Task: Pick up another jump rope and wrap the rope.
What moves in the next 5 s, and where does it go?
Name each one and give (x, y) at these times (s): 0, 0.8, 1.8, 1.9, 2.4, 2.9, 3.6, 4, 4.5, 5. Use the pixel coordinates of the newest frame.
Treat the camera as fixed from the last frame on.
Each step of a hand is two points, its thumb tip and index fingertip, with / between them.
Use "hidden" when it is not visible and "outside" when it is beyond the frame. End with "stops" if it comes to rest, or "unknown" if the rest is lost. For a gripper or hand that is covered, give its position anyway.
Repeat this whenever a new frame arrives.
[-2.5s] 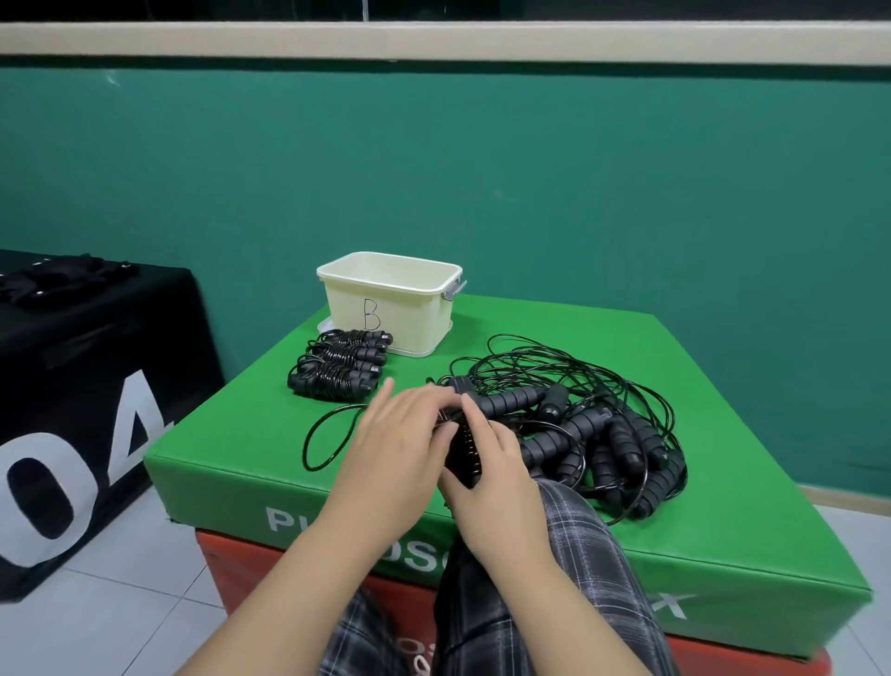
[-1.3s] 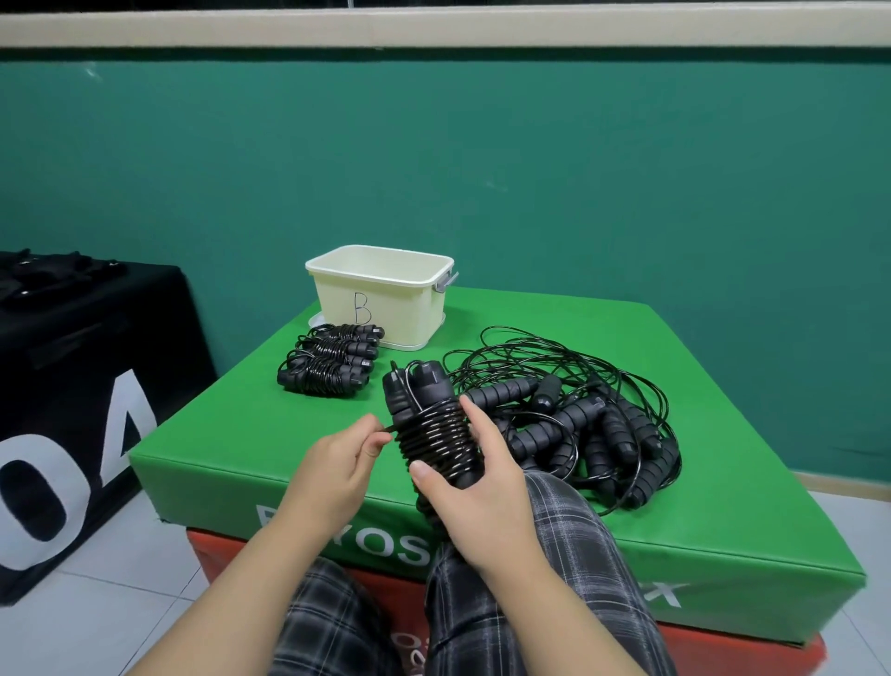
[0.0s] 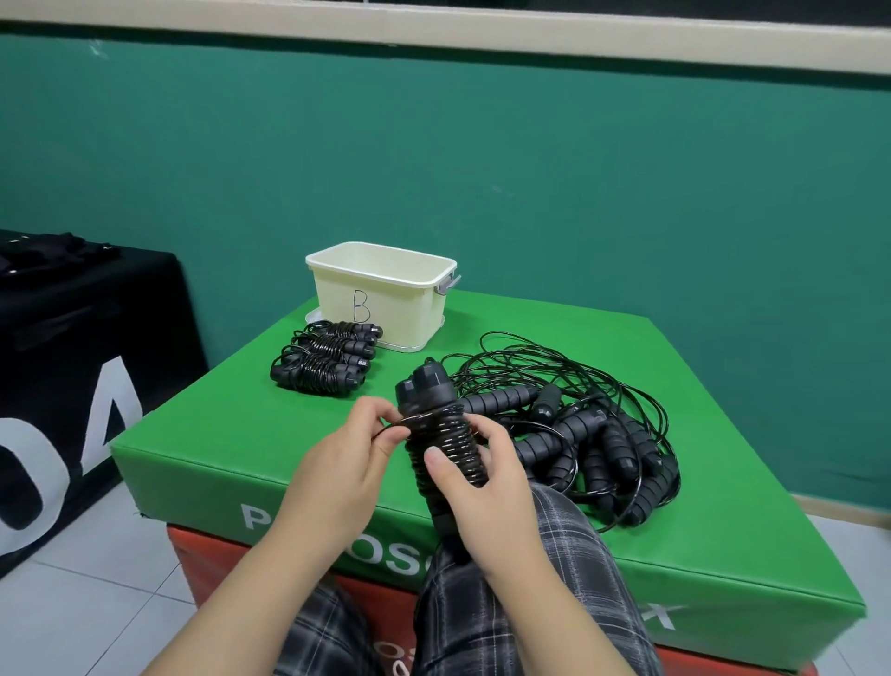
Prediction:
black jump rope with foam handles: (441, 446) (432, 448) (448, 502) (458, 524) (512, 567) (501, 558) (505, 552) (522, 556) (509, 560) (514, 563)
left hand: (403, 422)/(398, 422) (421, 435)/(381, 471) (441, 416)/(447, 417) (464, 435)/(470, 436) (541, 474)/(547, 472) (540, 491)/(523, 450) (509, 475)/(502, 450) (533, 481)/(521, 474) (530, 477)/(523, 486) (529, 483)/(523, 484)
right hand: (422, 455)/(447, 422) (432, 457)/(439, 402) (452, 453)/(471, 386) (456, 466)/(473, 407) (532, 472)/(533, 436) (590, 466)/(564, 458) (547, 470)/(565, 432) (564, 477)/(585, 422) (559, 490)/(553, 464) (545, 479)/(549, 458)

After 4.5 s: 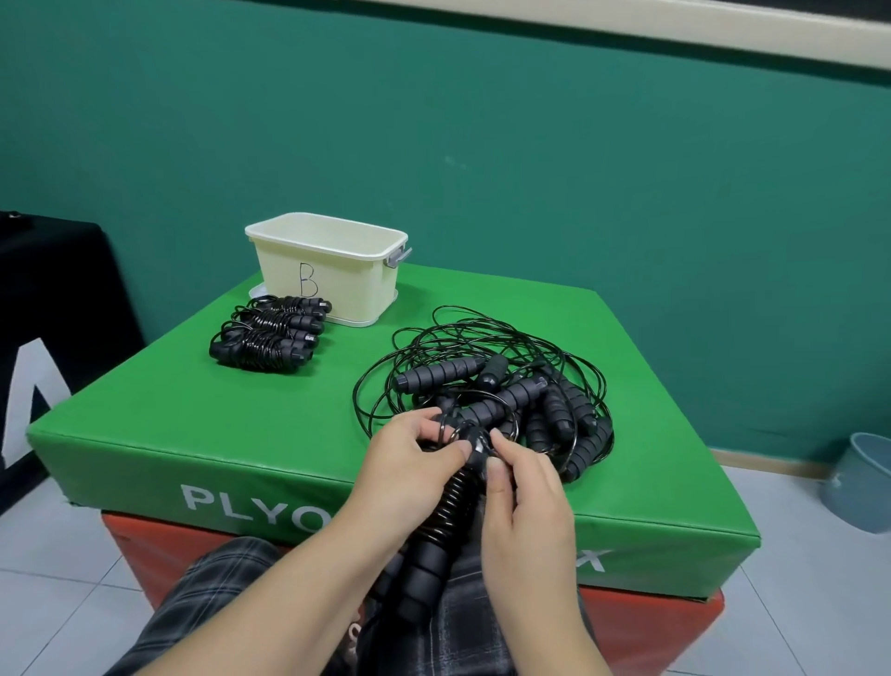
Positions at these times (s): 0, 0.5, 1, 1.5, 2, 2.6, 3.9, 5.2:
black jump rope with foam handles: (445, 518) (452, 521) (457, 520) (461, 523) (442, 521) (434, 518) (393, 465) (380, 461)
left hand: (468, 441)/(460, 449) (467, 447)/(459, 448) (466, 447)/(456, 447) (465, 450)/(453, 450) (459, 447)/(458, 420) (428, 437)/(449, 425) (361, 392)/(368, 390) (378, 390)/(333, 432)
right hand: (491, 450)/(488, 428) (479, 441)/(485, 422) (493, 435)/(487, 422) (482, 440)/(481, 453) (467, 429)/(470, 438) (460, 443)/(468, 431) (357, 439)/(381, 410) (374, 424)/(392, 365)

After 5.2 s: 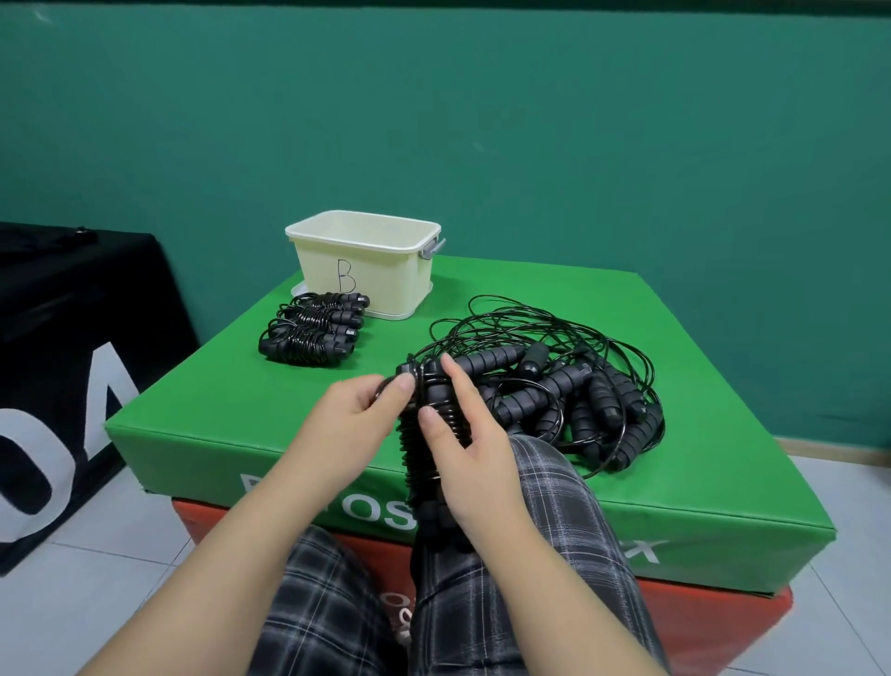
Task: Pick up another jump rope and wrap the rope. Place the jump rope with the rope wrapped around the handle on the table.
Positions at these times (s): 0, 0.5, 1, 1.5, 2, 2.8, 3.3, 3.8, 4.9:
black jump rope with foam handles: (429, 446) (401, 449) (336, 414) (304, 372) (314, 365) (317, 358) stops
black jump rope with foam handles: (501, 358) (501, 358) (501, 358) (501, 358) (501, 358) (499, 359) (483, 333) (431, 328) (460, 334)
left hand: (422, 378)/(381, 420) (395, 359)/(377, 431) (296, 359)/(300, 396) (345, 398)/(327, 364) (376, 400)/(339, 361) (470, 379)/(445, 381) (439, 351)/(442, 345) (432, 373)/(424, 338) (376, 204)/(393, 215)
right hand: (419, 412)/(434, 353) (397, 418)/(443, 351) (437, 380)/(460, 356) (426, 389)/(442, 361) (466, 377)/(471, 351) (504, 367)/(524, 366) (534, 335)/(539, 340) (442, 356)/(464, 353) (464, 385)/(470, 349)

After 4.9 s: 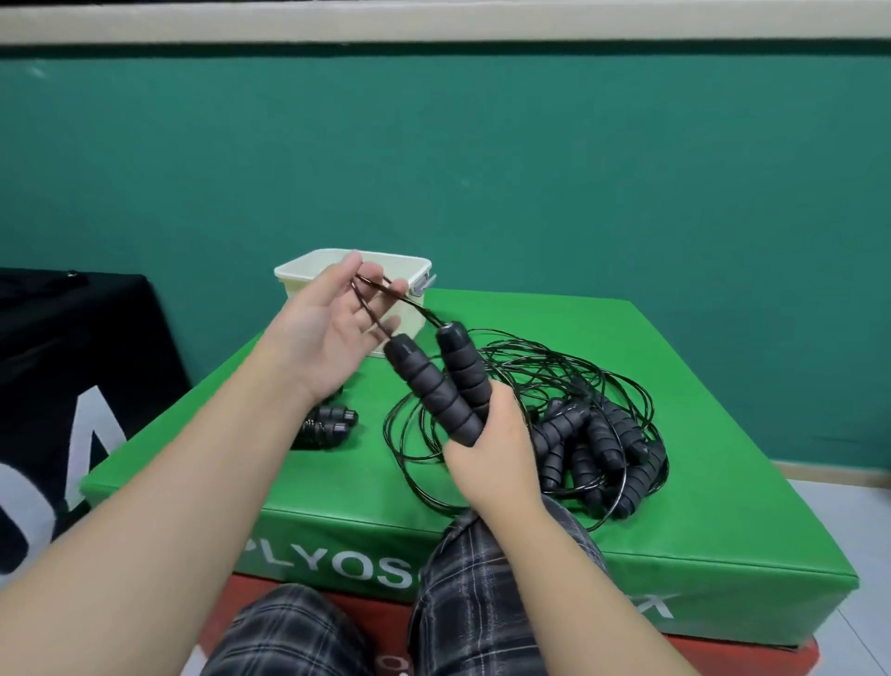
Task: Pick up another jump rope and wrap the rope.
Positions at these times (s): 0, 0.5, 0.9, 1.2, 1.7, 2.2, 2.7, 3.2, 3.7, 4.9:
black jump rope with foam handles: (448, 385) (538, 368) (527, 375) (525, 374) (532, 372) (547, 372) (541, 368) (536, 370) (553, 369) (563, 364)
left hand: (358, 254)/(376, 264) (317, 276)/(309, 287) (359, 466)/(352, 449) (425, 498)/(402, 406) (412, 400)/(406, 403) (405, 273)/(422, 293) (324, 221)/(345, 250) (314, 220)/(325, 232) (427, 354)/(406, 382) (404, 278)/(404, 296)
right hand: (455, 434)/(460, 395) (502, 415)/(533, 417) (498, 416)/(529, 408) (496, 418)/(528, 408) (499, 414)/(532, 409) (503, 413)/(540, 415) (504, 413)/(546, 414) (502, 415)/(539, 410) (507, 409)/(545, 407) (504, 408)/(533, 395)

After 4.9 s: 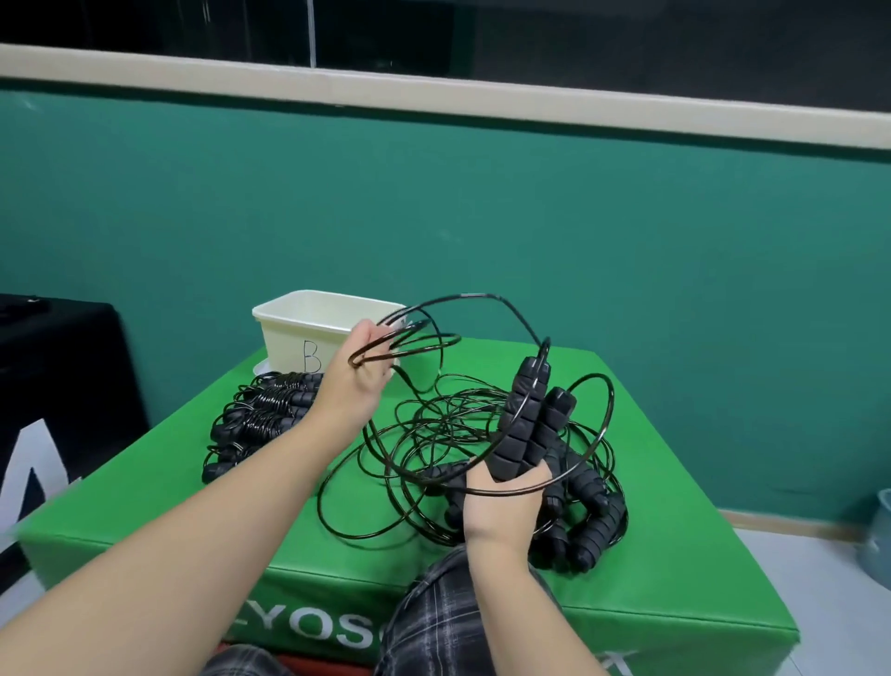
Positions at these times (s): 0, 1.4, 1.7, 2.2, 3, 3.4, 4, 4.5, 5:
black jump rope with foam handles: (526, 422) (419, 444) (392, 455) (401, 463) (403, 460) (403, 459) (465, 435) (495, 445) (484, 439)
left hand: (383, 333)/(382, 351) (390, 402)/(362, 395) (387, 427)/(363, 388) (374, 419)/(362, 413) (409, 403)/(398, 414) (398, 402)/(395, 412) (357, 412)/(370, 422) (436, 508)/(459, 449) (321, 448)/(364, 415)
right hand: (472, 460)/(500, 448) (421, 496)/(439, 461) (389, 504)/(416, 470) (397, 512)/(434, 475) (398, 516)/(420, 476) (410, 504)/(434, 456) (426, 468)/(453, 457) (442, 462)/(450, 461) (444, 477)/(453, 457)

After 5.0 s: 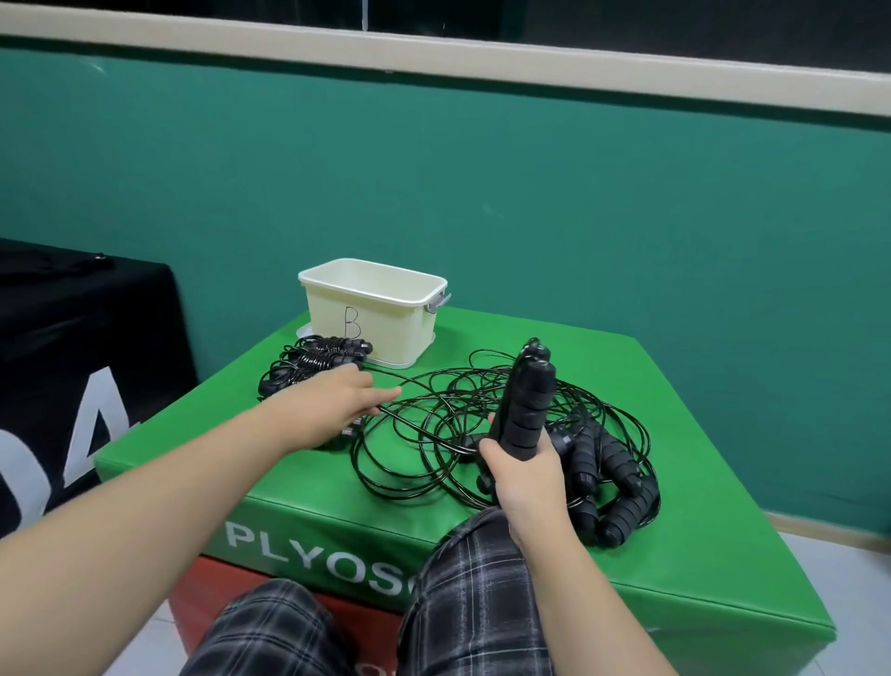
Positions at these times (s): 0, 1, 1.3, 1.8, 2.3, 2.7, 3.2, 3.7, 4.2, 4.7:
black jump rope with foam handles: (522, 410) (423, 465) (437, 464) (440, 415) (430, 436) (429, 441) (397, 450) (401, 434) stops
left hand: (363, 406)/(405, 379) (397, 317)/(402, 347) (442, 390)/(444, 437) (426, 502)/(399, 523) (396, 481)/(383, 488) (396, 469)/(426, 451) (376, 449)/(377, 487) (389, 454)/(403, 442) (391, 447)/(378, 466) (369, 441)/(373, 462)
right hand: (481, 442)/(490, 424) (459, 507)/(460, 450) (454, 497)/(467, 456) (433, 444)/(465, 437) (389, 486)/(398, 474) (418, 456)/(394, 466) (413, 441)/(427, 459) (396, 453)/(395, 463) (438, 435)/(404, 448) (427, 438)/(403, 459)

